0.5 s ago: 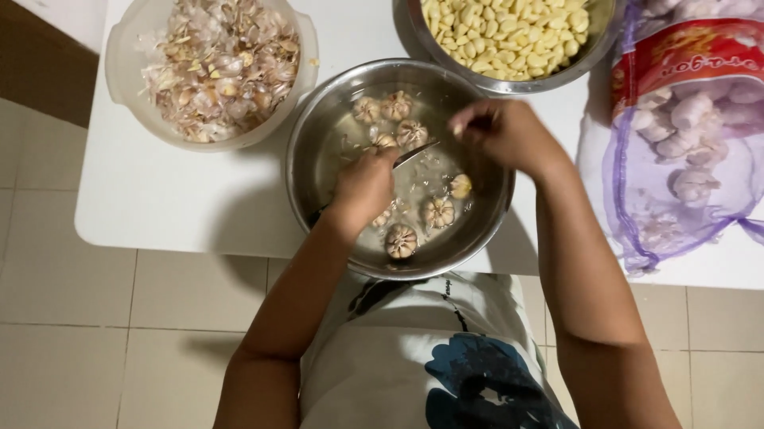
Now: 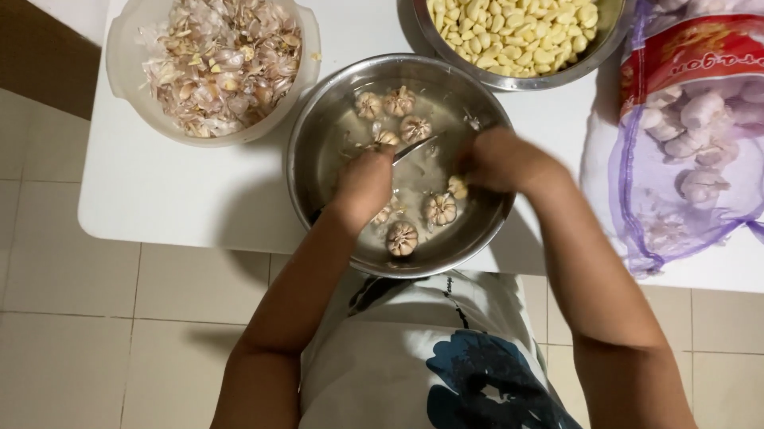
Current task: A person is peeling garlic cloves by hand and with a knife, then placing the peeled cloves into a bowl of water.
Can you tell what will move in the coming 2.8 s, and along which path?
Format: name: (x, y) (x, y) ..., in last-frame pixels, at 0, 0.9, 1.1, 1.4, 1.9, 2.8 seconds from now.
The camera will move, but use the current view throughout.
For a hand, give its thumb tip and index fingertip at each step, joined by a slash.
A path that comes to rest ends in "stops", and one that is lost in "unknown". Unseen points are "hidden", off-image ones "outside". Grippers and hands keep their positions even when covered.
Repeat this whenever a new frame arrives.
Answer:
small knife with teal handle: (400, 155) (379, 145) (370, 140) (384, 139) (407, 138) (420, 139)
yellowish garlic clove piece: (457, 187) (412, 142) (403, 142) (428, 156) (430, 136) (433, 128)
left hand: (386, 176)/(389, 165) (402, 130)/(402, 136) (386, 117)/(387, 130) (402, 154)/(398, 159) (415, 146)/(416, 116) (423, 143)/(430, 118)
right hand: (472, 189)/(479, 184) (398, 159)/(405, 132) (408, 149)/(422, 131) (422, 173)/(422, 158) (423, 143)/(436, 126) (439, 134)/(439, 122)

